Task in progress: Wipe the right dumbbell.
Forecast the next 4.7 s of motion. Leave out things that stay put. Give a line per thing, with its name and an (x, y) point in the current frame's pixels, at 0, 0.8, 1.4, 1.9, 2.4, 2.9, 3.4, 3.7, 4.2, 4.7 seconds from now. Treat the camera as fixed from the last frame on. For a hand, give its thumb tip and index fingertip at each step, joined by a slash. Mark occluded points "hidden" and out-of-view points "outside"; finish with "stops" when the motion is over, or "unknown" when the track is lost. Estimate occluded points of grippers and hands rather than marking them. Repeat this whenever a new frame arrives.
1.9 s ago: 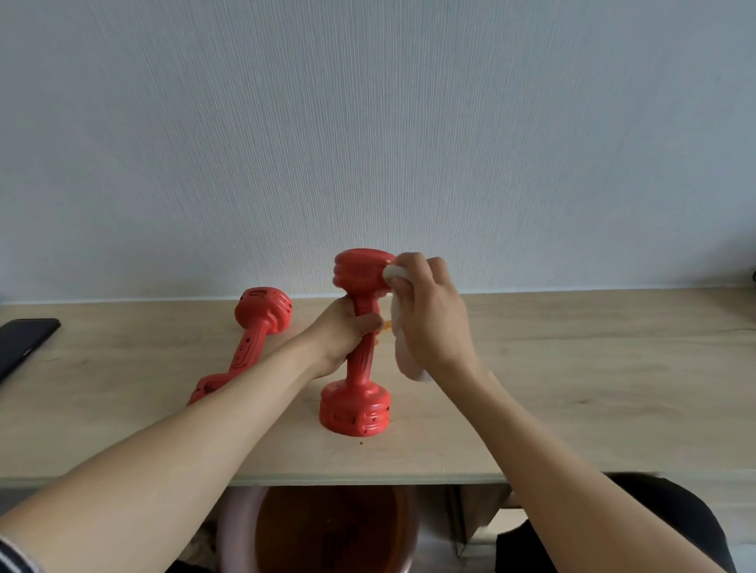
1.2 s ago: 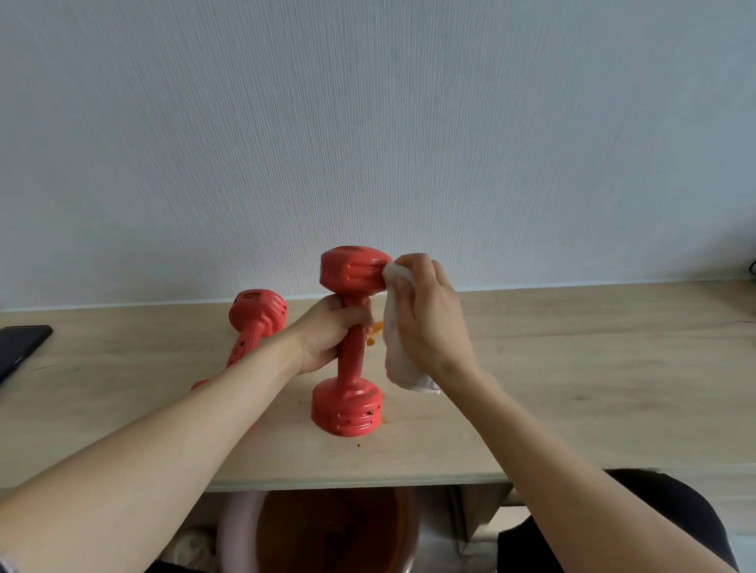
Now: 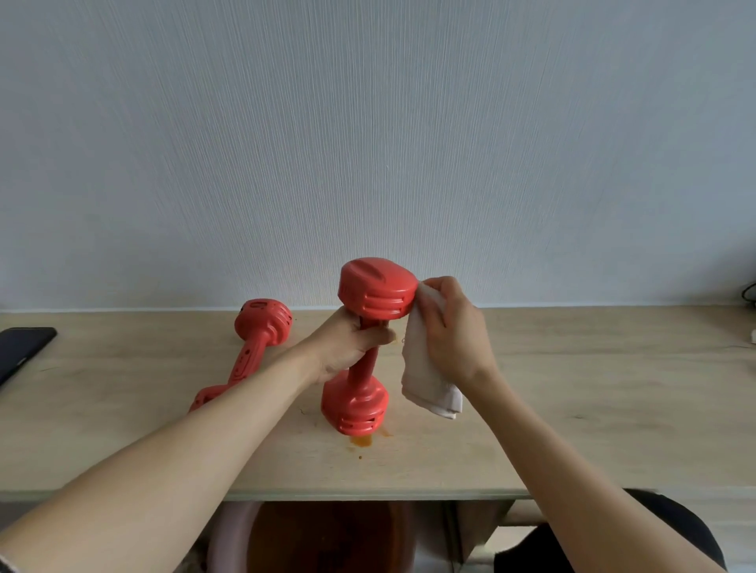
red dumbbell: (366, 347) (354, 352) (353, 354) (353, 354) (361, 355) (354, 353) (368, 356) (369, 354) (361, 351) (351, 354)
white cleaning cloth: (422, 354) (409, 313) (406, 312) (409, 307) (431, 308) (421, 318) (434, 311) (437, 320) (409, 321) (377, 314)
left hand: (390, 335)/(386, 331) (377, 338)/(365, 342) (379, 338)/(366, 342) (382, 335)/(366, 340) (393, 332)/(375, 340) (376, 331)/(371, 341) (395, 337)/(382, 342) (396, 337)/(387, 342) (383, 340)/(389, 331) (377, 362)/(377, 326)
right hand: (423, 291)/(419, 290) (361, 252)/(360, 260) (361, 253)/(361, 261) (380, 255)/(372, 253) (396, 256)/(383, 258) (413, 274)/(395, 263) (410, 258)/(384, 257) (425, 284)/(397, 266) (392, 329)/(419, 261) (363, 309)/(401, 250)

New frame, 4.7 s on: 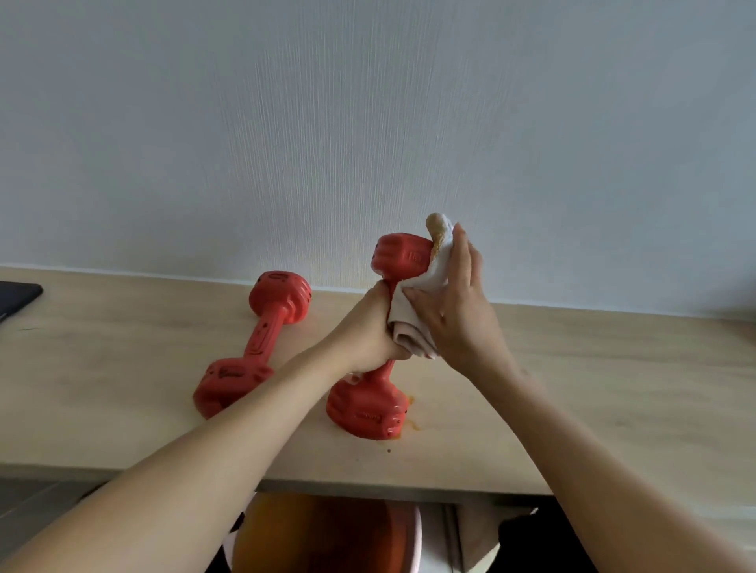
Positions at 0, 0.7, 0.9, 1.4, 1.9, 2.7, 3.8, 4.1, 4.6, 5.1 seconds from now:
white cleaning cloth: (421, 292) (416, 274) (407, 274) (390, 271) (432, 274) (419, 275) (414, 274) (440, 276) (410, 268) (440, 276)
left hand: (412, 346)/(417, 306) (410, 342)/(412, 322) (405, 336)/(408, 315) (399, 336)/(394, 319) (410, 343)/(418, 306) (399, 337)/(402, 306) (401, 333)/(401, 313) (410, 342)/(414, 315) (414, 321)/(388, 295) (417, 336)/(417, 312)
right hand: (406, 284)/(455, 223) (387, 276)/(414, 223) (384, 292)/(409, 216) (381, 273)/(396, 215) (402, 270)/(425, 222) (399, 280)/(419, 221) (392, 276)/(406, 220) (409, 285)/(431, 225) (380, 275)/(405, 219) (407, 282)/(434, 224)

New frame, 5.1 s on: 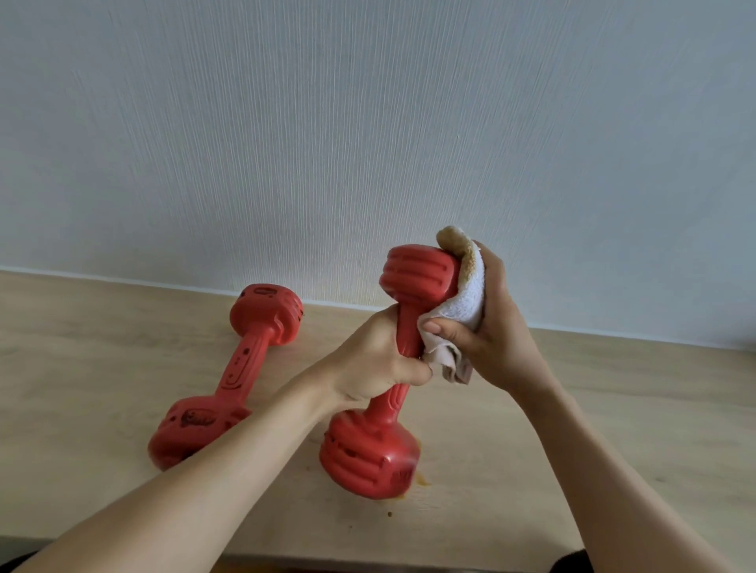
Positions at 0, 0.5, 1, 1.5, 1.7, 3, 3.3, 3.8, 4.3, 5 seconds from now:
red dumbbell: (398, 364) (400, 365) (395, 367) (394, 368) (385, 370) (402, 377) (385, 372) (397, 369) (398, 366) (409, 344)
white cleaning cloth: (461, 304) (453, 301) (459, 307) (456, 304) (446, 304) (465, 316) (441, 306) (467, 305) (457, 302) (523, 349)
left hand: (429, 374)/(430, 345) (442, 366)/(414, 335) (428, 370)/(425, 335) (425, 361)/(409, 328) (414, 369)/(414, 327) (434, 393)/(433, 363) (418, 371)/(409, 345) (425, 380)/(424, 356) (437, 369)/(421, 347) (463, 271)/(442, 300)
right hand: (422, 311)/(453, 239) (405, 319)/(440, 238) (416, 324)/(449, 241) (412, 321)/(448, 246) (401, 321)/(439, 243) (425, 342)/(449, 266) (397, 323)/(434, 247) (415, 337)/(450, 245) (437, 313)/(455, 295) (483, 325)/(505, 310)

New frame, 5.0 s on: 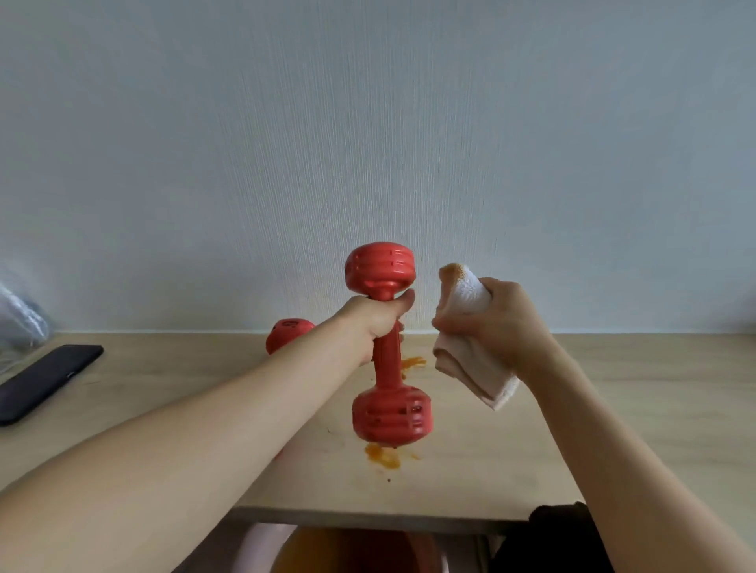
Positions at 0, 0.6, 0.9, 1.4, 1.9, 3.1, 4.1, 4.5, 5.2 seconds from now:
red dumbbell: (386, 344) (398, 354) (402, 361) (436, 365) (461, 363) (419, 341) (411, 348) stops
white cleaning cloth: (468, 337) (512, 352) (506, 343) (535, 309) (542, 293) (479, 311) (430, 292) (423, 291) (424, 296)
left hand: (418, 286)/(407, 309) (392, 303)/(401, 326) (396, 317)/(409, 345) (458, 347)/(450, 330) (468, 385)/(452, 369) (439, 309)/(445, 312) (428, 321)/(427, 327) stops
right hand: (434, 322)/(453, 310) (422, 373)/(440, 340) (425, 370)/(432, 352) (476, 371)/(476, 351) (477, 321)/(457, 300) (504, 272)/(469, 281) (443, 312)/(429, 255) (437, 317)/(426, 263) (436, 322)/(426, 266)

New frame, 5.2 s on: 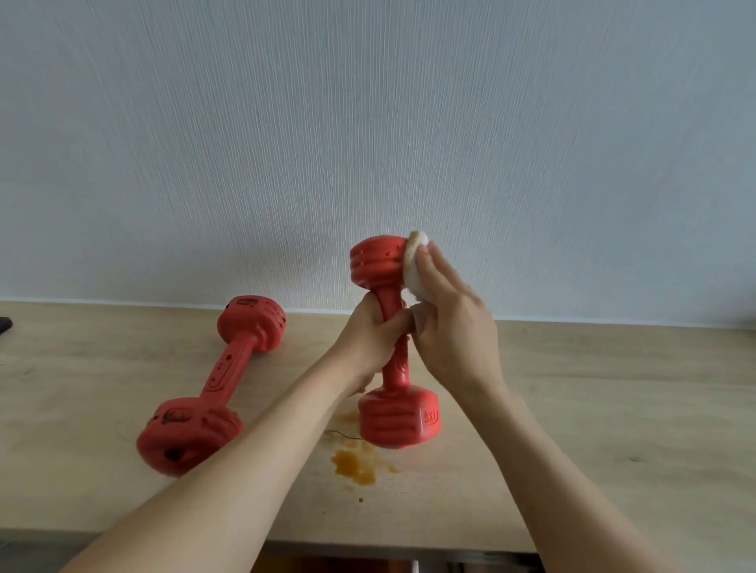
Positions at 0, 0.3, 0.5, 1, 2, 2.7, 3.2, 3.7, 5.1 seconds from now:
red dumbbell: (393, 340) (397, 342) (394, 341) (396, 348) (379, 346) (386, 347) (387, 350) (374, 342) (377, 343)
white cleaning cloth: (413, 279) (432, 283) (411, 268) (434, 289) (422, 281) (446, 318) (448, 321) (431, 331) (431, 317)
left hand: (417, 313)/(414, 321) (423, 315)/(414, 312) (423, 319)/(418, 315) (425, 326)/(414, 321) (404, 314)/(398, 320) (403, 326)/(400, 329) (407, 326)/(403, 328) (392, 319)/(389, 322) (398, 327)/(394, 333)
right hand: (426, 311)/(418, 242) (436, 287)/(426, 222) (432, 299)/(416, 230) (440, 300)/(447, 234) (433, 287)/(425, 264) (451, 272)/(450, 261) (463, 287)/(463, 265) (441, 295)/(438, 273) (452, 280)/(442, 262)

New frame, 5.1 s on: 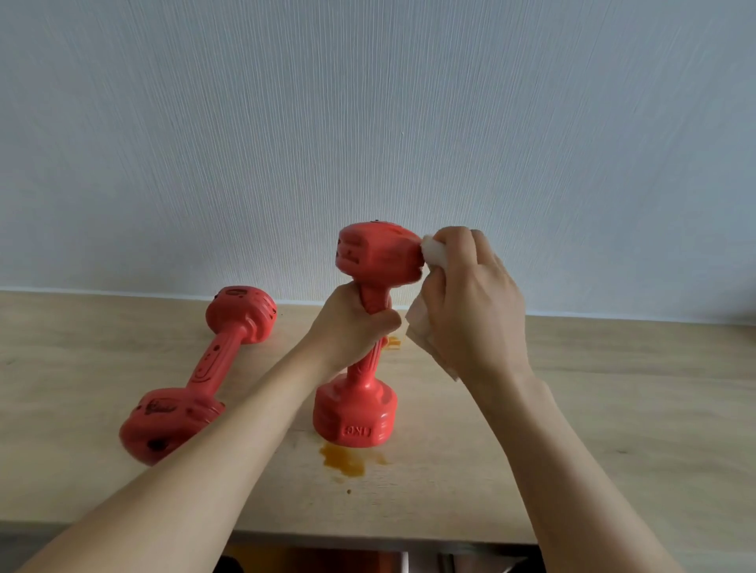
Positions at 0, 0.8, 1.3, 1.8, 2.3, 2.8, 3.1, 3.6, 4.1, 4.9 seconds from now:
red dumbbell: (367, 334) (352, 327) (343, 327) (352, 329) (356, 332) (345, 329) (349, 331) (351, 332) (347, 332) (346, 336)
white cleaning cloth: (422, 307) (429, 312) (395, 311) (404, 316) (406, 306) (395, 326) (403, 325) (411, 322) (413, 312) (409, 321)
left hand: (389, 318)/(384, 324) (384, 294)/(379, 290) (373, 282)/(368, 286) (385, 290)/(376, 295) (384, 295)/(376, 299) (371, 288)/(369, 300) (376, 289)/(373, 298) (378, 298)/(374, 313) (385, 285)/(377, 298) (379, 290)/(378, 313)
right hand: (443, 269)/(433, 251) (424, 282)/(426, 251) (407, 275)/(393, 249) (427, 281)/(417, 261) (429, 260)/(420, 246) (407, 287)/(390, 266) (416, 287)/(406, 273) (428, 277)/(414, 266) (421, 273)/(424, 253) (419, 275)/(411, 260)

